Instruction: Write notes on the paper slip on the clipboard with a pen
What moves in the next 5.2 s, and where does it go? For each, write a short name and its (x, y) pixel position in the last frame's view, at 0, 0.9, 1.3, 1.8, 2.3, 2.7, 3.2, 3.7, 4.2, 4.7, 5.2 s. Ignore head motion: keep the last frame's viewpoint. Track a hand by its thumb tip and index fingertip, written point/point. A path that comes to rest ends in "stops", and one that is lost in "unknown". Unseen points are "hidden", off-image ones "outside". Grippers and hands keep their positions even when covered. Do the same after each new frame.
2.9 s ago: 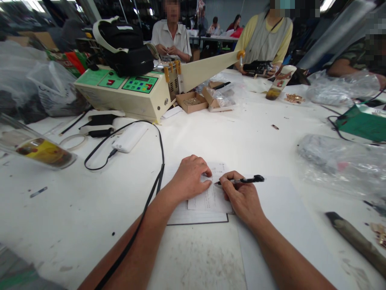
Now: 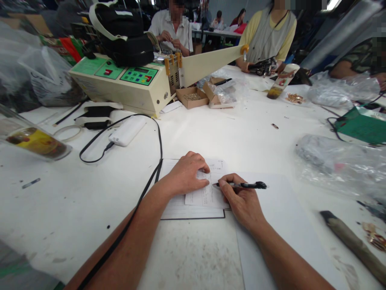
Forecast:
black pen: (240, 185) (240, 186) (239, 186) (304, 180) (276, 180) (271, 182) (269, 182) (270, 182) (271, 182) (278, 182) (247, 187)
right hand: (221, 181)/(221, 188) (221, 181)/(220, 189) (220, 181)/(220, 189) (269, 164)/(262, 169) (255, 173)/(254, 181) (251, 176)/(251, 183) (249, 177)/(249, 184) (250, 177)/(250, 185) (252, 178)/(253, 186) (256, 175)/(257, 183) (226, 183)/(226, 190)

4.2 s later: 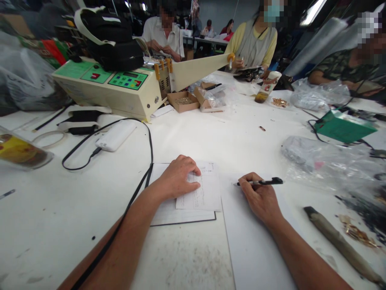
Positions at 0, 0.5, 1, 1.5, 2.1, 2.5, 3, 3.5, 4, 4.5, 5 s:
black pen: (258, 183) (265, 183) (235, 189) (231, 191) stops
right hand: (241, 180)/(242, 188) (245, 177)/(246, 185) (215, 186)/(216, 192) (212, 187)/(213, 194) stops

